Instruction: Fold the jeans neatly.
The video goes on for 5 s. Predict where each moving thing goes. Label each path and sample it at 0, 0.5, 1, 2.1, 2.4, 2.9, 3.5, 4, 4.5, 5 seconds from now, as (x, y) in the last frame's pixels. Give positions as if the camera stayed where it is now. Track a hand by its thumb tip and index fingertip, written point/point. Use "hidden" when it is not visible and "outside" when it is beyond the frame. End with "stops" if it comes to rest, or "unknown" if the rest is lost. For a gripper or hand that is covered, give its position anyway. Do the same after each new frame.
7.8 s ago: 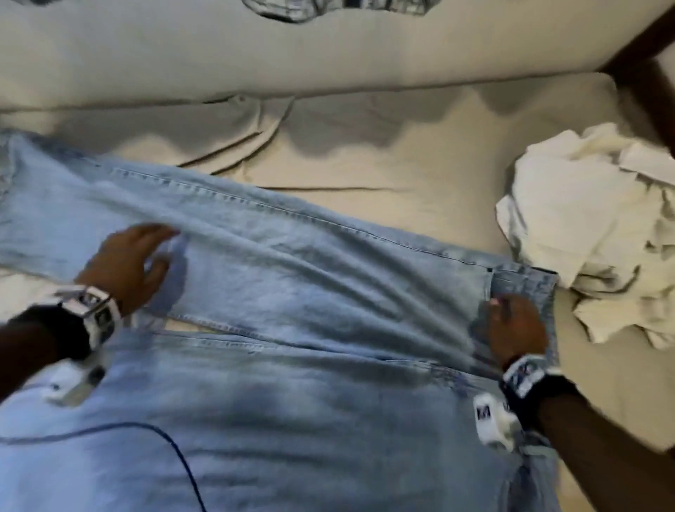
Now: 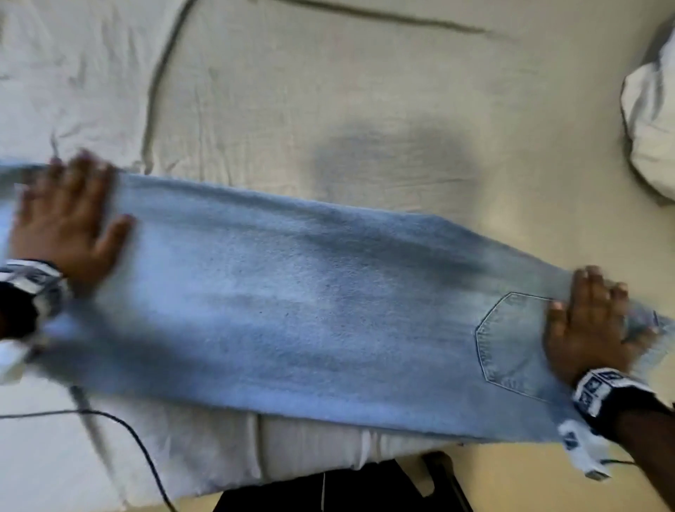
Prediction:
light blue jeans: hidden (335, 313) (329, 308) (65, 279) (110, 276) (108, 272) (231, 354) (243, 370) (244, 366) (245, 354)

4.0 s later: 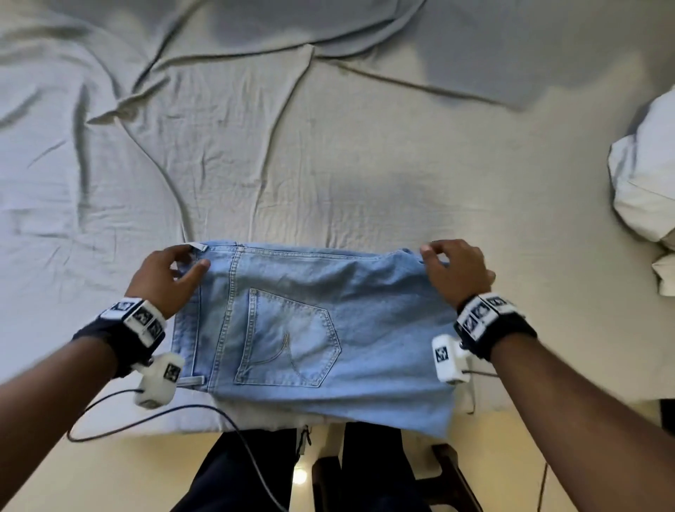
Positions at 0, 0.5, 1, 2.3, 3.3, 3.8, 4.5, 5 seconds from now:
light blue jeans: (327, 329) (322, 330) (324, 321) (330, 320) (329, 323) (320, 319) (240, 314) (243, 314)
left hand: (208, 262)/(198, 257) (215, 247)/(205, 249) (207, 230)/(200, 237) (277, 295)/(270, 255) (272, 415)/(278, 369) (256, 412)/(273, 396) (288, 414)/(280, 409) (288, 387)/(290, 393)
right hand: (425, 246)/(425, 256) (394, 250)/(412, 267) (405, 237)/(411, 245) (425, 273)/(447, 249) (434, 386)/(442, 389) (386, 373)/(398, 340) (316, 265)/(317, 254) (291, 268)/(300, 248)

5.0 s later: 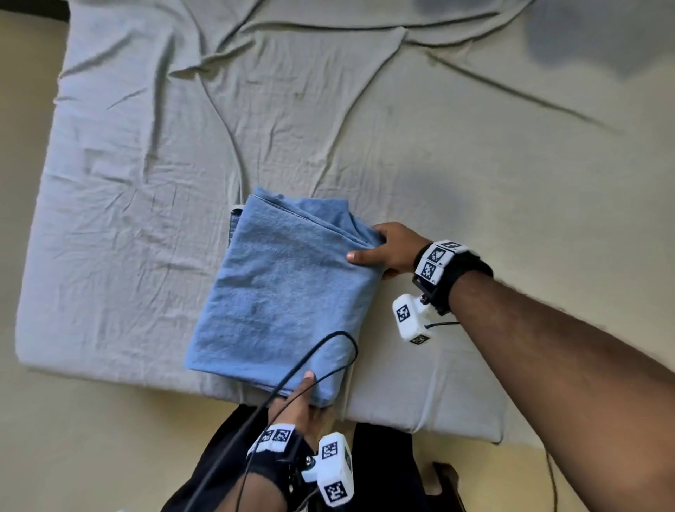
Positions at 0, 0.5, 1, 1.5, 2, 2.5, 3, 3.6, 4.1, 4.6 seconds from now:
light blue jeans: (287, 293) (412, 277) (440, 301) (436, 300) (434, 303) (441, 304) (439, 290) (435, 294) (439, 287) (438, 296)
left hand: (317, 376)/(317, 382) (340, 330)/(332, 321) (336, 353)/(342, 342) (345, 353)/(343, 337) (344, 341)/(338, 342) (390, 225)/(381, 236) (373, 202)/(369, 204) (384, 268)/(382, 228) (404, 341)/(422, 304) (375, 317)/(357, 303)
right hand: (346, 257)/(356, 238) (493, 321)/(501, 305) (489, 397)/(495, 399) (476, 393)/(485, 398) (483, 398)/(487, 404) (545, 275)/(531, 294) (545, 255)/(546, 265) (475, 302)/(503, 277) (421, 350)/(439, 315) (484, 344)/(496, 355)

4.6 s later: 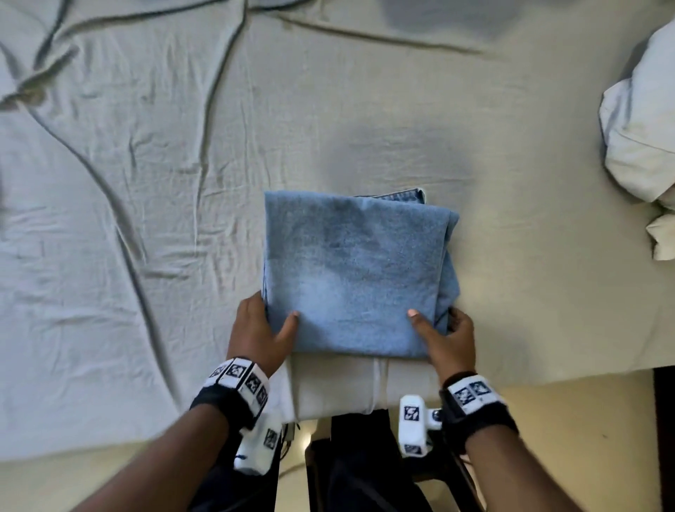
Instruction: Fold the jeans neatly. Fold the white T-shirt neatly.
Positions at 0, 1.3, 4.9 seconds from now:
light blue jeans: (356, 274) (73, 356) hidden
left hand: (295, 315)/(275, 305) outside/(30, 441) unknown
right hand: (409, 310)/(430, 315) (25, 308)/(22, 279) outside

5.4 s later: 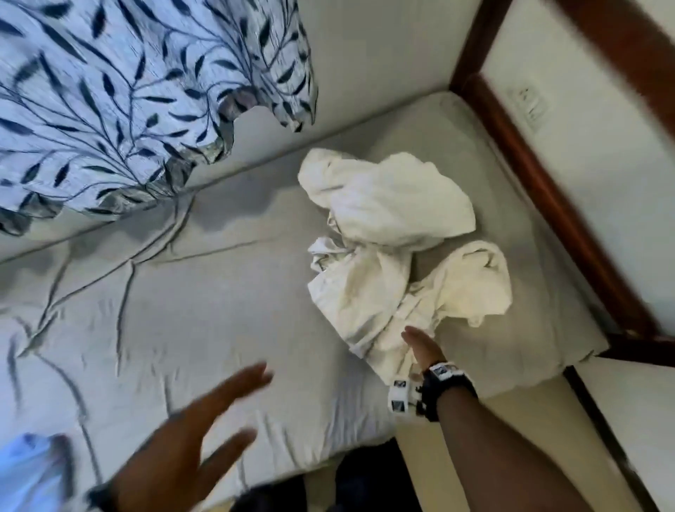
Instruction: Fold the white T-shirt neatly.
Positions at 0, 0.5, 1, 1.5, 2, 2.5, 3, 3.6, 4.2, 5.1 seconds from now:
white T-shirt: (454, 290) (356, 345) outside outside outside outside outside outside outside outside
right hand: (401, 336)/(404, 330) (361, 391)/(361, 348) unknown

